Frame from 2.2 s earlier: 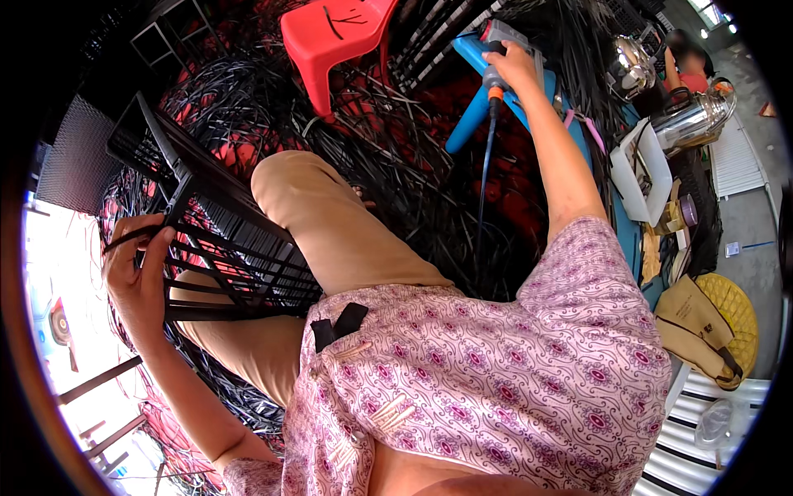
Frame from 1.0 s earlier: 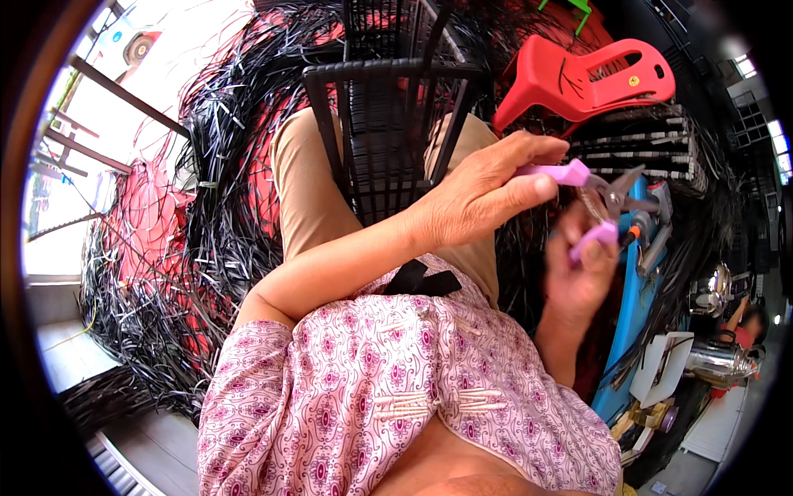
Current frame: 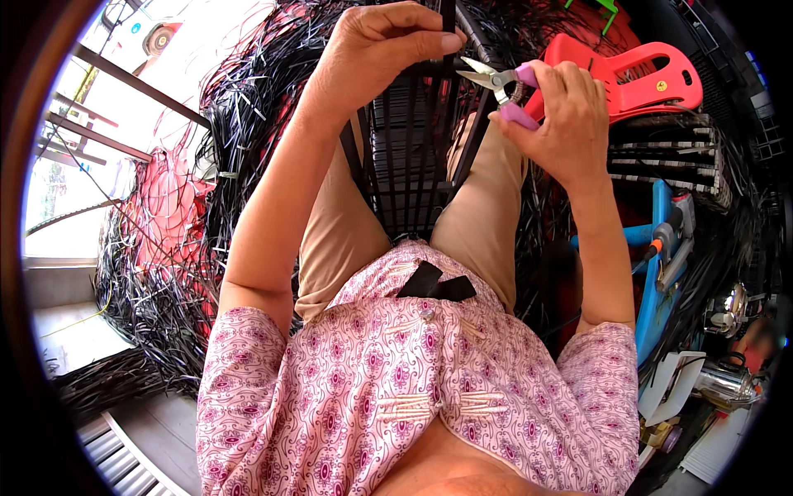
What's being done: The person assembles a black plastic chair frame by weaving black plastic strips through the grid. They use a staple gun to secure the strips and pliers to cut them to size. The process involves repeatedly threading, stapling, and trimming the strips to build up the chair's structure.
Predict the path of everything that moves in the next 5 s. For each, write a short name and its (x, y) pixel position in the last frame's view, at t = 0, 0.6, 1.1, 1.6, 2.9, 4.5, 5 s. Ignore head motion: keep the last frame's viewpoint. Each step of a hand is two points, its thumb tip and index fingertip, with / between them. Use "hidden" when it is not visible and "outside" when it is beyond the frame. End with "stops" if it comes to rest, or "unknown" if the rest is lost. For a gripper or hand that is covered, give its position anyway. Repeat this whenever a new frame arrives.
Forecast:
black woven chair frame: (411, 105) (409, 106) (429, 94) (435, 85) (430, 86) hidden hidden
pink-handled cutting pliers: (511, 89) (504, 82) (708, 223) (670, 311) (672, 298) stops
long black plastic strip: hidden hidden hidden hidden hidden (426, 202) (436, 222)
left hand: (439, 42)/(435, 45) (446, 20)/(447, 26) (473, 82)/(434, 53) (456, 84)/(439, 66) (471, 29)/(455, 63) unknown
right hand: (503, 112)/(529, 75) (509, 104)/(524, 75) (696, 200)/(711, 206) (677, 284)/(674, 306) (505, 150)/(510, 135) (428, 207)/(424, 210) (441, 213)/(421, 209)

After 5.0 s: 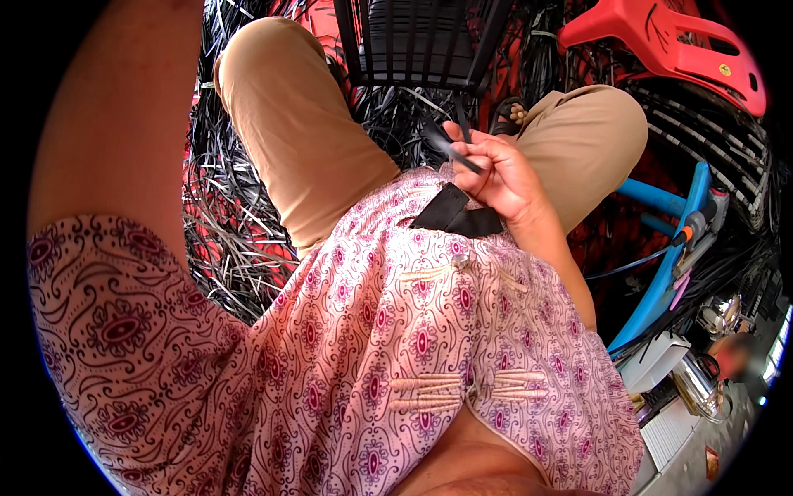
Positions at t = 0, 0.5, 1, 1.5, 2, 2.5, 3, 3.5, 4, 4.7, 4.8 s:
black woven chair frame: hidden (420, 26) (458, 13) (480, 42) (487, 23) (481, 45) (488, 36) (487, 40) (489, 32) (483, 39) (484, 40)
long black plastic strip: (463, 151) (533, 237) (540, 236) (578, 253) (695, 5) outside outside outside outside (552, 52) (553, 53)
right hand: (471, 143)/(446, 132) (540, 266)/(511, 256) (550, 258)/(530, 222) (578, 291)/(571, 265) outside unknown

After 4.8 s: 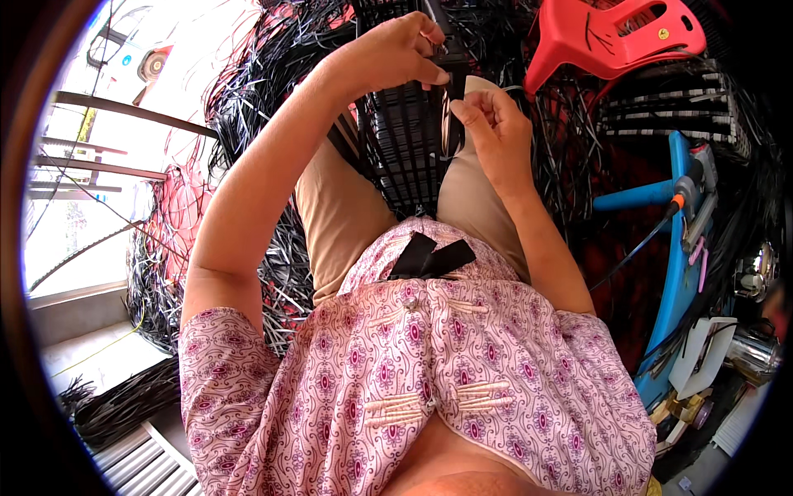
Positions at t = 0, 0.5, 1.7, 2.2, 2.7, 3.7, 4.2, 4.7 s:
long black plastic strip: (456, 95) (486, 162) (410, 5) (455, 56) (459, 74) (429, 16) (461, 127) (477, 147)
left hand: (440, 77)/(436, 42) (440, 82)/(443, 50) (455, 80)/(431, 55) (449, 74)/(435, 49) (456, 68)/(446, 44) (457, 79)/(451, 49) (457, 81)/(444, 55) (457, 61)/(449, 59)
right hand: (461, 102)/(465, 110) (461, 99)/(454, 117) (411, 27)/(421, 24) (474, 22)/(487, 3) (467, 91)/(472, 82) (421, 25)/(425, 7) (478, 98)/(478, 78) (449, 119)/(453, 107)

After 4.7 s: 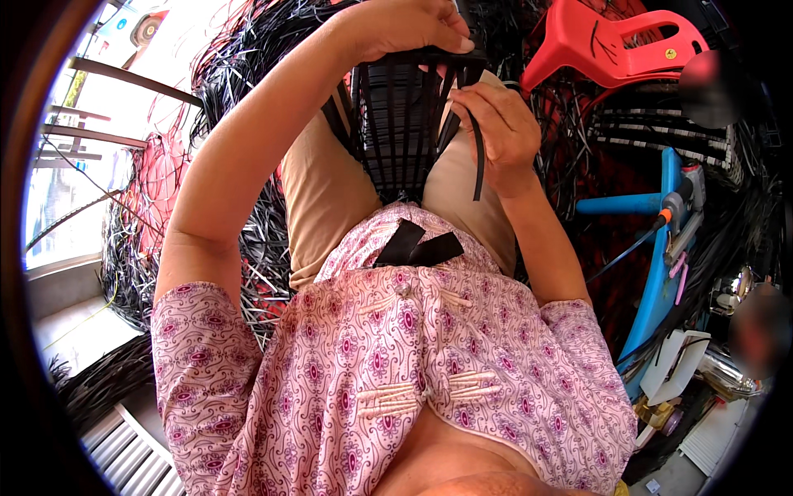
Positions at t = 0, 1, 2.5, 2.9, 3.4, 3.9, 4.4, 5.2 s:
black woven chair frame: (399, 93) (438, 87) (396, 60) (393, 60) (394, 61) (401, 65) (443, 62) (469, 45)
gray pneumatic staple gun: (684, 201) (688, 190) (520, 144) (507, 128) (508, 127) (492, 130) (686, 198) (689, 218)
long black plastic strip: (477, 136) (427, 63) outside outside outside outside outside outside
left hand: (468, 49)/(460, 46) (465, 53)/(463, 42) outside/(439, 3) outside/(440, 4) outside/(441, 4) (475, 1)/(440, 6) (444, 20)/(441, 3) (429, 18)/(427, 12)
right hand: (453, 105)/(460, 94) (680, 175)/(699, 190) (534, 165)/(540, 119) (516, 159)/(528, 107) (507, 163)/(524, 115) (497, 164)/(520, 122) (668, 196)/(693, 189) (678, 271)/(683, 270)

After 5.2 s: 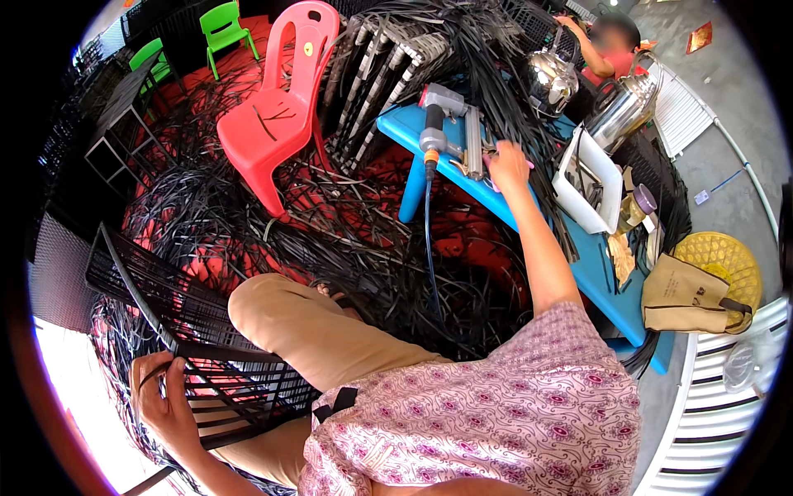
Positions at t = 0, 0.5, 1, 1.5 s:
pink-handled cutting pliers: (508, 161) (506, 159) (510, 158) (497, 115)
right hand: (497, 156)/(499, 148) (490, 159)/(495, 159) (504, 156)/(507, 152) (513, 128)/(506, 118)

